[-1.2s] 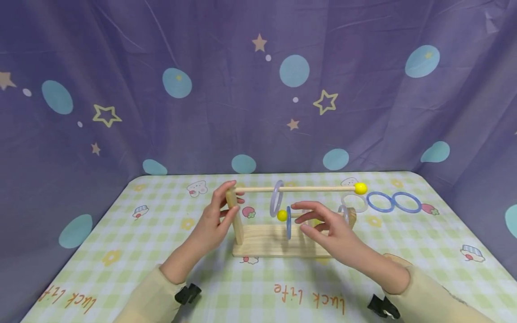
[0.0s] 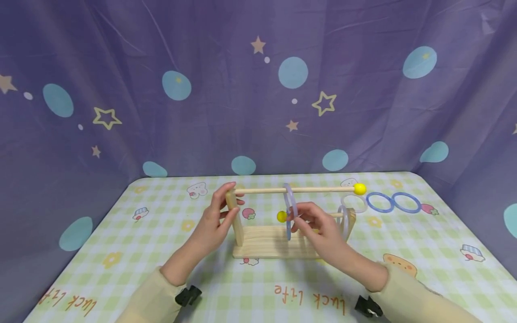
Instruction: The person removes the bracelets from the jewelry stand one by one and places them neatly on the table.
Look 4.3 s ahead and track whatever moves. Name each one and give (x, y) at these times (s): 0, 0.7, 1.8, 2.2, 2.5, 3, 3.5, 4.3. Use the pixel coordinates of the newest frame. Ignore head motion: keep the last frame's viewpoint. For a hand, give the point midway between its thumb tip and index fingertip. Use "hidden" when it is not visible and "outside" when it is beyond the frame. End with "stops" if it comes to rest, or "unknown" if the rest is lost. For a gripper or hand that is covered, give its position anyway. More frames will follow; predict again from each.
lavender bracelet: (291, 202) (325, 201) (358, 198) (376, 191) (379, 195) (376, 220) (373, 229) (372, 231)
right hand: (287, 215) (324, 213) (363, 205) (380, 198) (388, 197) (378, 209) (372, 217) (367, 221)

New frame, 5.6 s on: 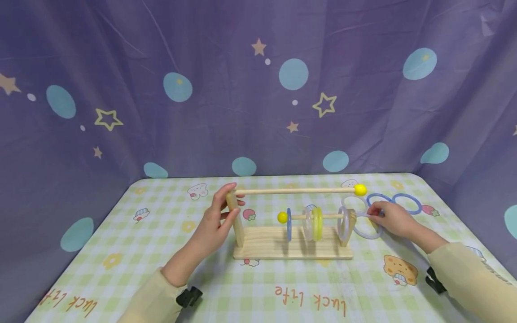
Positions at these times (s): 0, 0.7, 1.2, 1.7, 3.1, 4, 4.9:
blue bracelet: (289, 224) (289, 224) (289, 224) (289, 224) (289, 227) (281, 226) (304, 238)
right hand: (362, 218) (361, 214) (336, 231) (298, 246) (284, 236) (280, 238) (310, 237)

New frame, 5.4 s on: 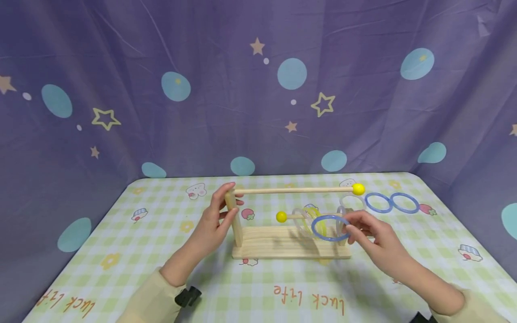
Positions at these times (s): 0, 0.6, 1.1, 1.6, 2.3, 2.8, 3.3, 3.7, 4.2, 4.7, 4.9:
blue bracelet: (331, 228) (371, 221) (395, 215) (405, 218) (400, 222) (399, 225) (397, 225) (393, 224) stops
right hand: (339, 224) (381, 215) (403, 207) (410, 208) (399, 211) (396, 216) (392, 218) (390, 217) (390, 214) (375, 220) (369, 224)

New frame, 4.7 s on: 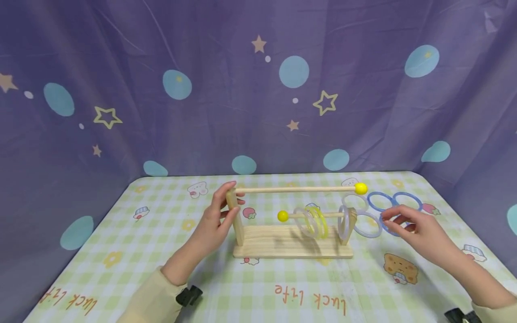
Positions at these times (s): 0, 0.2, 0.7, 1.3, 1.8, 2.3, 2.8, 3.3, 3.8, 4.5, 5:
translucent white bracelet: (305, 222) (305, 222) (305, 222) (305, 222) (305, 222) (300, 223) (296, 224) (290, 227) (282, 228) (298, 248) (342, 234)
right hand: (378, 220) (371, 224) (337, 234) (316, 235) (303, 241) (292, 240) (284, 239) (282, 239) (278, 240) (301, 243) (347, 227)

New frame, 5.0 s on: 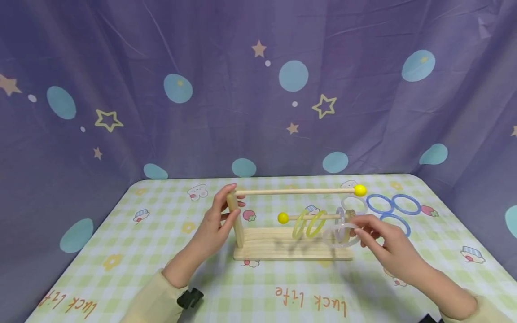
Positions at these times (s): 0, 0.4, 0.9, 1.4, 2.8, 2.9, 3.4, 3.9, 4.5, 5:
translucent white bracelet: (342, 235) (375, 226) (413, 218) (428, 222) (427, 227) (426, 227) stops
right hand: (347, 228) (382, 219) (419, 210) (432, 214) (422, 220) (421, 219) (418, 218) (412, 210) (389, 214) (355, 230)

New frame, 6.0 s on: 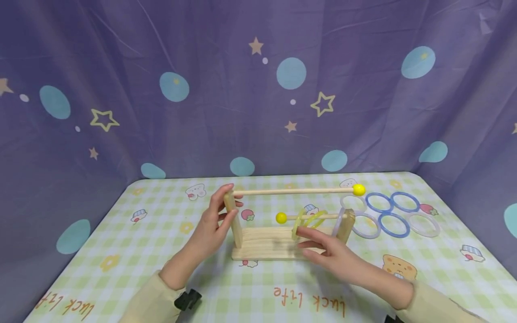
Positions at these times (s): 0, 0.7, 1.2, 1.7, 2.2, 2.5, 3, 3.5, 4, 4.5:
yellow bracelet: (299, 224) (297, 228) (289, 228) (277, 239) (307, 241) (328, 239) (360, 233) (387, 227) (388, 238) (383, 247)
right hand: (293, 239) (286, 237) (281, 237) (281, 244) (312, 238) (332, 235) (366, 227) (390, 220) (387, 229) (380, 235)

